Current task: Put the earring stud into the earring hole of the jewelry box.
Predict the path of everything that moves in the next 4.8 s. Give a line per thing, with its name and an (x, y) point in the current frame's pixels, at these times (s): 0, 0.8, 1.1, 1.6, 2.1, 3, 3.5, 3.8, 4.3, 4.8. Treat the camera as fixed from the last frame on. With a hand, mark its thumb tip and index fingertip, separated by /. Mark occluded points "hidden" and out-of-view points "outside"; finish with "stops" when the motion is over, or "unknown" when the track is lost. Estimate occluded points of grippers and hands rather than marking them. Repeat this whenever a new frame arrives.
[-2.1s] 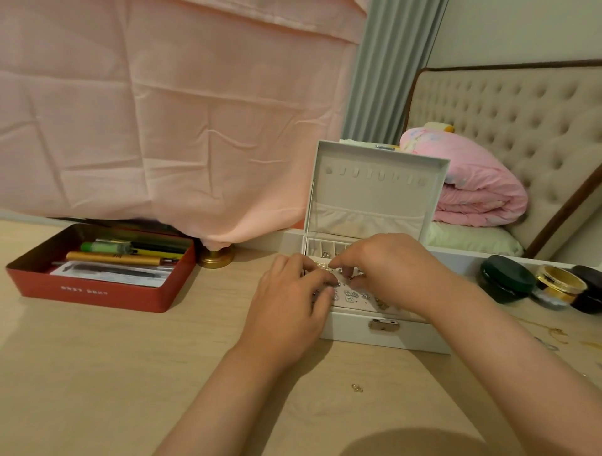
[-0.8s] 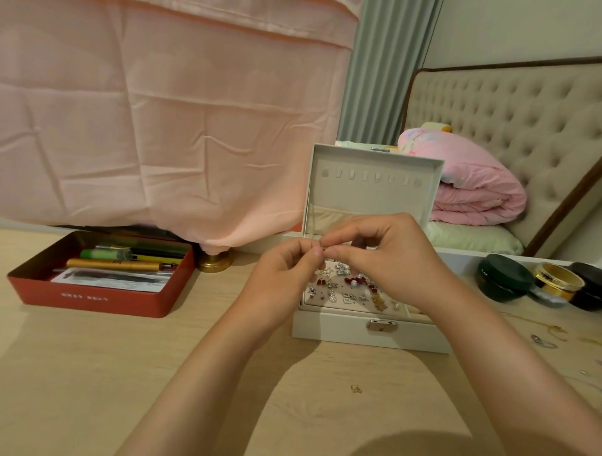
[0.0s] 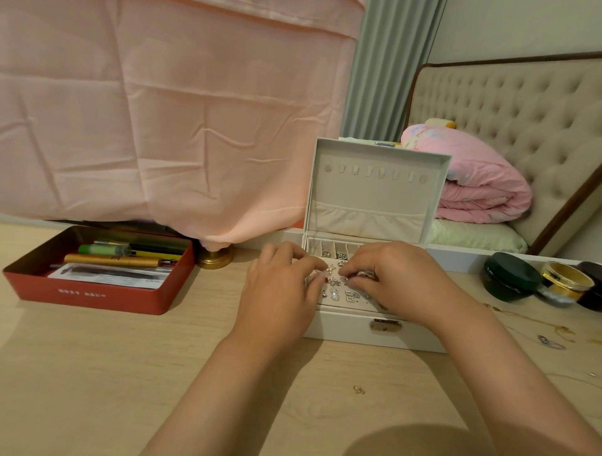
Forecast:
small silver earring stud: (337, 272) (318, 270) (317, 264) (339, 250) (393, 267) (383, 283) (383, 283) (383, 283) (383, 282) hidden
left hand: (323, 272)/(327, 262) (306, 267)/(316, 258) (306, 260)/(313, 250) (335, 247)/(344, 248) (378, 270)/(380, 263) (377, 285)/(382, 276) (377, 285)/(381, 275) (378, 283)/(382, 274) (377, 283)/(383, 274) (372, 292)/(375, 289)
right hand: (345, 277)/(333, 271) (316, 273)/(313, 272) (319, 273)/(323, 276) (343, 244)/(337, 245) (394, 271)/(392, 266) (388, 283)/(378, 279) (389, 281)/(379, 279) (389, 286)/(382, 282) (387, 285)/(374, 280) (387, 304)/(382, 302)

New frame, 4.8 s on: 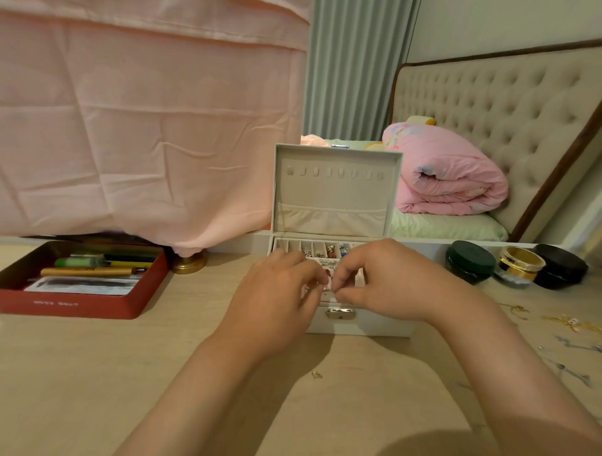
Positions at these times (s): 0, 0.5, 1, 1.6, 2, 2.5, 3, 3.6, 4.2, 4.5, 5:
small gold earring stud: (316, 374) (304, 371) (282, 322) (266, 324) (260, 317) (260, 313) (292, 257) (273, 274) hidden hidden hidden
thin silver chain necklace: hidden hidden hidden (531, 434) (531, 434) (531, 434) (531, 434) (531, 434) (531, 434) (531, 434) (486, 427)
left hand: (322, 285)/(327, 281) (297, 371)/(305, 361) (279, 330)/(285, 314) (260, 325)/(265, 323) (259, 324)/(259, 321) (257, 317)/(268, 329) (262, 251)/(267, 258) (266, 267)/(270, 250) (281, 257)/(286, 248) (416, 341)/(423, 342) (494, 432)/(486, 421)
right hand: (336, 294)/(332, 293) (317, 370)/(313, 370) (285, 319)/(282, 334) (267, 323)/(267, 322) (259, 318)/(249, 309) (261, 316)/(252, 300) (294, 254)/(290, 254) (270, 269)/(271, 271) (340, 262)/(333, 263) (472, 374)/(463, 369) (490, 419)/(491, 425)

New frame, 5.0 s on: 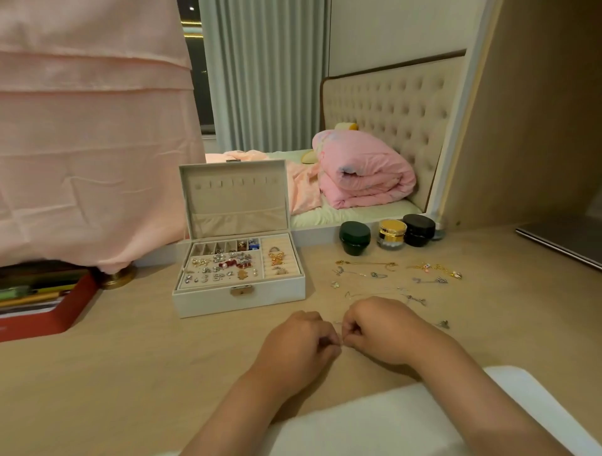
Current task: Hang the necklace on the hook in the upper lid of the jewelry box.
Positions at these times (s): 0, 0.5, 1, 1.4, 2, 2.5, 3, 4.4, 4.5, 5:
thin silver chain necklace: (341, 342) (330, 336) (291, 336) (296, 340) (248, 331) (230, 321) (218, 272) (210, 302) (208, 301) (213, 315)
left hand: (342, 342)/(341, 338) (298, 314)/(302, 301) (260, 304)/(264, 304) (252, 299)/(250, 311) (222, 279)/(221, 287) (203, 293)/(209, 291) (169, 250)/(163, 263) (171, 260)/(161, 273) (177, 252)/(169, 270) (195, 267)/(195, 281)
right hand: (345, 336)/(347, 341) (295, 294)/(293, 302) (262, 297)/(256, 303) (264, 286)/(252, 287) (231, 285)/(229, 295) (211, 277)/(216, 290) (217, 231)/(223, 255) (205, 245)/(212, 270) (195, 251)/(203, 276) (203, 281)/(198, 279)

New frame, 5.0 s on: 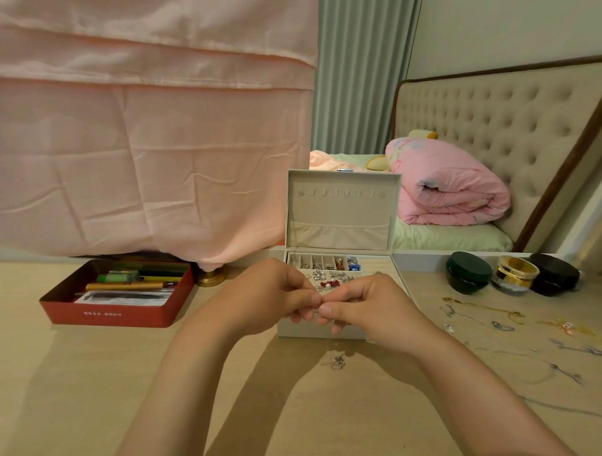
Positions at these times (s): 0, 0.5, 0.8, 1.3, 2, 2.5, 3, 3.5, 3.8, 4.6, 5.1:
thin silver chain necklace: (338, 355) (347, 350) (346, 313) (316, 221) (303, 225) (297, 216) (304, 207) (313, 222) (304, 204) stops
left hand: (320, 294)/(318, 309) (321, 281)/(321, 297) (307, 230)/(300, 246) (300, 180)/(290, 195) (292, 198)/(282, 213) (297, 212)/(304, 214) (315, 220)/(316, 221) (318, 203)/(321, 201) (305, 219)/(311, 210) (302, 230)/(303, 216) (322, 218)/(314, 203)
right hand: (324, 310)/(318, 307) (334, 284)/(331, 292) (351, 230)/(354, 245) (321, 175)/(324, 183) (310, 194)/(310, 199) (292, 231)/(291, 236) (302, 200)/(303, 202) (311, 214)/(308, 219) (319, 194)/(319, 199) (314, 218)/(302, 218) (359, 213)/(352, 205)

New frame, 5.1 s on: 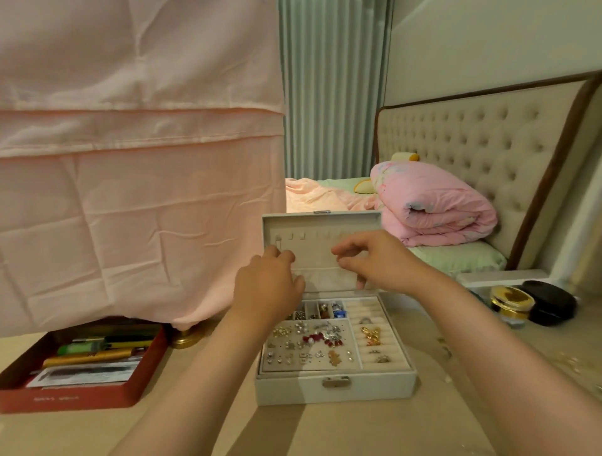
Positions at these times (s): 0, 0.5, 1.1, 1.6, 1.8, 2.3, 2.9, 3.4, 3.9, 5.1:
fine necklace with pale pendant: hidden (462, 384) (459, 370) (457, 356) (431, 372) (331, 315) (302, 325) (341, 433) outside hidden
white jewelry box: (327, 297) (327, 297) (327, 297) (327, 297) (327, 297) (327, 297) (327, 297) (327, 297) (327, 297) (327, 345)
left hand: (302, 268)/(294, 250) (457, 355)/(462, 345) (446, 363)/(445, 357) (433, 345)/(456, 355) (387, 349)/(413, 363) (285, 314)/(300, 316) (272, 327)/(283, 343) (325, 441)/(323, 455) (295, 403)/(299, 399) (260, 443)/(251, 401)
right hand: (341, 261)/(332, 252) (475, 374)/(466, 368) (473, 389)/(457, 371) (460, 353)/(464, 370) (446, 366)/(468, 394) (369, 300)/(362, 301) (323, 303)/(320, 310) (351, 385)/(354, 398) (361, 455)/outside (441, 438)/(414, 402)

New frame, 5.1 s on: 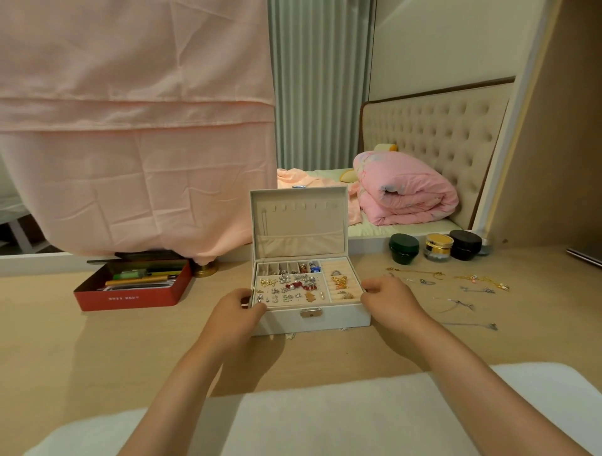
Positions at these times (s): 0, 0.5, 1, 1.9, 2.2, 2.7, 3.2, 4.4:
fine necklace with pale pendant: hidden hidden (294, 343) (294, 297) (296, 301) (293, 302) (289, 240) (273, 211)
left hand: (261, 300)/(254, 285) (288, 333)/(295, 332) (292, 339)/(292, 340) (272, 280)/(277, 287) (249, 273)/(257, 281) (273, 258)/(289, 249) (268, 226)/(268, 238) (264, 204)/(264, 215)
right hand: (367, 296)/(355, 284) (320, 326)/(313, 330) (300, 344)/(289, 333) (294, 285)/(299, 302) (304, 295)/(308, 315) (273, 258)/(271, 273) (294, 238)/(304, 256) (281, 199)/(283, 203)

